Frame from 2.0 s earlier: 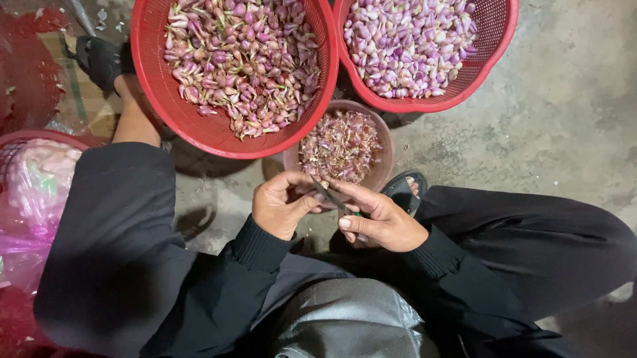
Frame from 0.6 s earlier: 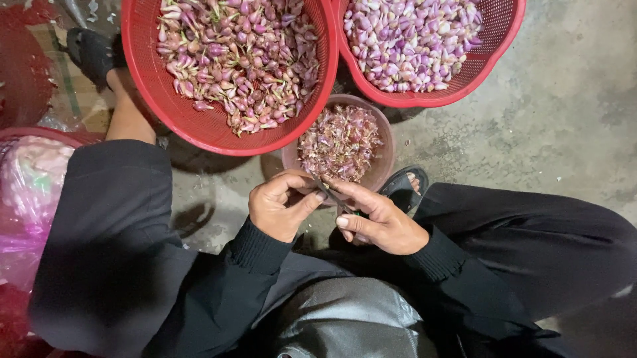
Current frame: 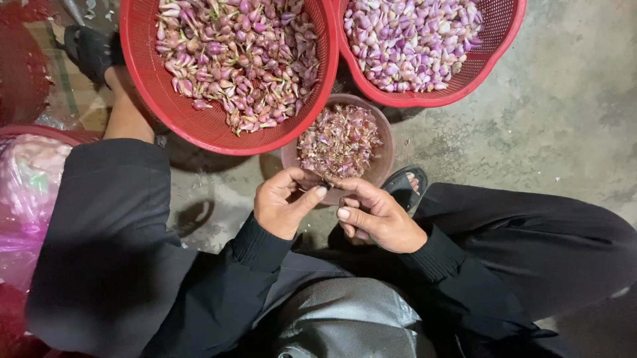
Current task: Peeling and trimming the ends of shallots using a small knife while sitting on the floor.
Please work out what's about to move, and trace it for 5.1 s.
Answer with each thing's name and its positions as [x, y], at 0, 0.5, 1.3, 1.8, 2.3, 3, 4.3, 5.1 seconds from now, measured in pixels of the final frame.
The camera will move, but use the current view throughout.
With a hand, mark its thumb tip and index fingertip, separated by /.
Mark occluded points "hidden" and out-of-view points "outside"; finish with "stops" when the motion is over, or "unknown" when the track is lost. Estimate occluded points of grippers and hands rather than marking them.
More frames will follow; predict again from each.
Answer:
small knife with green handle: [340, 201] [342, 197] [339, 203] [344, 201] [343, 204] [345, 200] [345, 198] [351, 193]
left hand: [327, 191]/[318, 180] [314, 184]/[306, 178] [324, 195]/[314, 190] [323, 189]/[315, 181] [323, 190]/[314, 179] [321, 190]/[313, 176] [322, 190]/[313, 171] [314, 185]/[311, 172]
right hand: [341, 212]/[327, 183] [348, 211]/[332, 176] [344, 214]/[327, 187] [347, 210]/[331, 178] [345, 214]/[327, 182] [347, 209]/[331, 179] [348, 207]/[334, 178] [350, 201]/[340, 171]

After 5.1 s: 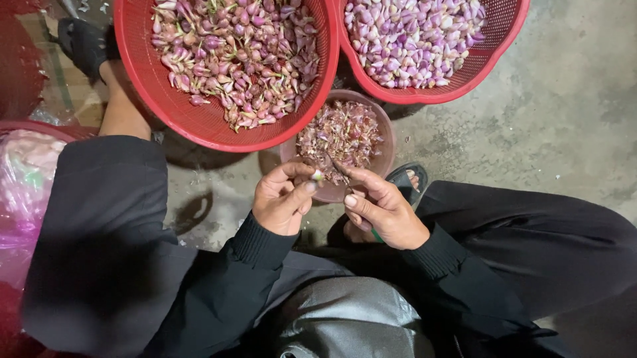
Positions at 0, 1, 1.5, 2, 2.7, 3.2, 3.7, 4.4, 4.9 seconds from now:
small knife with green handle: [350, 192] [346, 194] [357, 184] [345, 196] [360, 177] [372, 187] [365, 195] [378, 227] [407, 269]
small pale purple shallot: hidden hidden hidden hidden hidden hidden hidden [344, 174] [375, 247]
left hand: [313, 184]/[311, 171] [321, 183]/[311, 170] [313, 176]/[311, 162] [322, 177]/[312, 169] [324, 139]/[319, 136] [191, 46]/[190, 44] [203, 63]/[200, 60] [339, 170]/[335, 147] [372, 239]/[369, 216]
right hand: [350, 200]/[340, 169] [349, 207]/[335, 173] [355, 189]/[346, 152] [344, 209]/[332, 171] [357, 176]/[355, 143] [345, 192]/[349, 196] [331, 203]/[341, 206] [343, 222]/[352, 211] [370, 266]/[378, 252]

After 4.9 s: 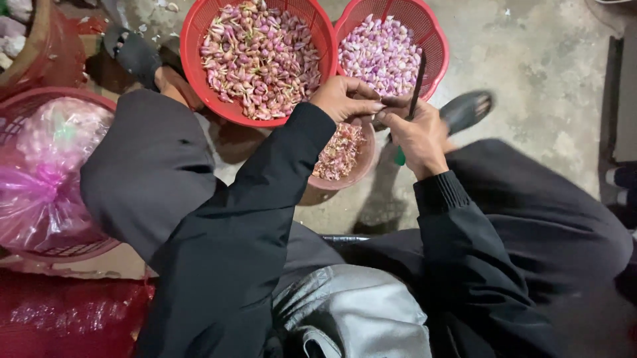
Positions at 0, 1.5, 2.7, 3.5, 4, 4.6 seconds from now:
small knife with green handle: [411, 109] [396, 112] [392, 115] [386, 123] stops
small pale purple shallot: [382, 109] [374, 106] [364, 117] [364, 121] [375, 106] [359, 119]
small purple shallot: hidden hidden hidden [340, 118] [355, 105] [340, 116]
left hand: [378, 108]/[375, 95] [380, 114]/[372, 103] [364, 115]/[362, 114] [368, 123]/[354, 121] [379, 112]/[374, 104] [361, 122]/[351, 116]
right hand: [381, 115]/[387, 101] [401, 124]/[386, 97] [392, 120]/[380, 106] [386, 131]/[372, 109] [385, 124]/[375, 111] [387, 130]/[374, 105]

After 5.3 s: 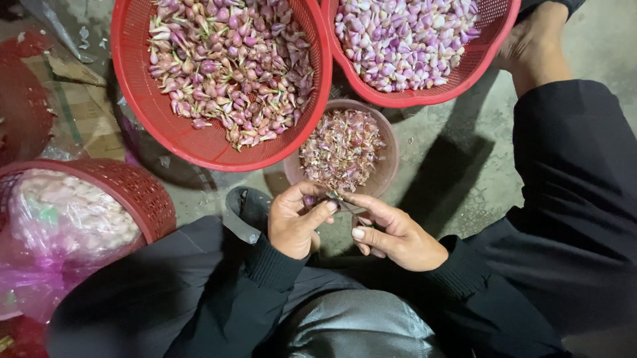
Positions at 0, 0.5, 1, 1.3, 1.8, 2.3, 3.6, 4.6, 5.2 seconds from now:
small knife with green handle: [358, 218] [357, 220] [357, 221] [360, 219] [362, 212] [366, 206] [371, 210] [358, 215] [361, 219]
small purple shallot: [310, 201] [311, 202] [312, 203] [312, 203] [312, 201] [311, 200] hidden [333, 195] [333, 201]
left hand: [334, 206]/[325, 195] [334, 206]/[327, 193] [335, 207]/[329, 195] [335, 206]/[330, 195] [333, 200]/[328, 181] [329, 194]/[328, 180] [308, 171]/[319, 167] [337, 197]/[333, 190] [340, 209]/[326, 197]
right hand: [357, 233]/[339, 197] [359, 236]/[340, 196] [359, 237]/[340, 196] [360, 229]/[341, 194] [360, 221]/[347, 189] [364, 216]/[354, 185] [366, 203]/[358, 171] [363, 228]/[345, 190] [363, 233]/[344, 191]

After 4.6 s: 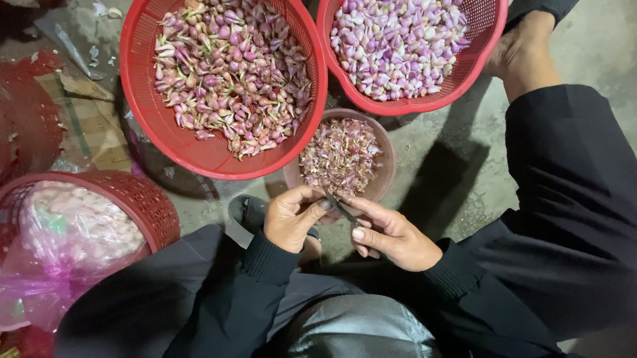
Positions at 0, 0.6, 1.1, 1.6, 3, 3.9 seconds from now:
small knife with green handle: [353, 221] [356, 225] [356, 219] [363, 215] [356, 224] [366, 206]
right hand: [358, 233]/[340, 197] [358, 238]/[339, 198] [356, 230]/[343, 202] [361, 221]/[348, 190] [357, 238]/[341, 200] [365, 212]/[357, 190]

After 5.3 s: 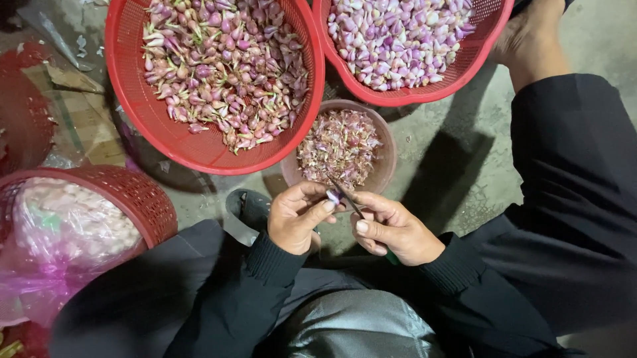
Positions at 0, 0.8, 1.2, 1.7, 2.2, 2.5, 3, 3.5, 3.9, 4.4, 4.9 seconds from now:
small knife with green handle: [359, 213] [360, 214] [357, 214] [365, 199] [373, 199] [370, 201] [358, 207] [369, 202] [373, 197] [362, 204] [347, 223]
small bunch of unpeeled shallots: hidden hidden hidden hidden hidden hidden hidden [290, 144] [341, 215] [328, 212] [315, 203]
left hand: [334, 204]/[329, 192] [331, 203]/[328, 188] [335, 207]/[328, 190] [331, 195]/[329, 180] [330, 139]/[327, 133] [219, 79]/[215, 66] [196, 111]/[190, 95] [301, 148]/[298, 139] [345, 222]/[345, 218] [345, 219]/[341, 207] [328, 208]/[323, 199]
right hand: [360, 225]/[342, 189] [360, 228]/[344, 177] [357, 224]/[341, 187] [362, 207]/[352, 173] [367, 197]/[368, 158] [364, 200]/[358, 168] [351, 211]/[347, 165] [354, 205]/[356, 162] [347, 213]/[360, 160] [348, 214]/[350, 171] [348, 233]/[331, 196]

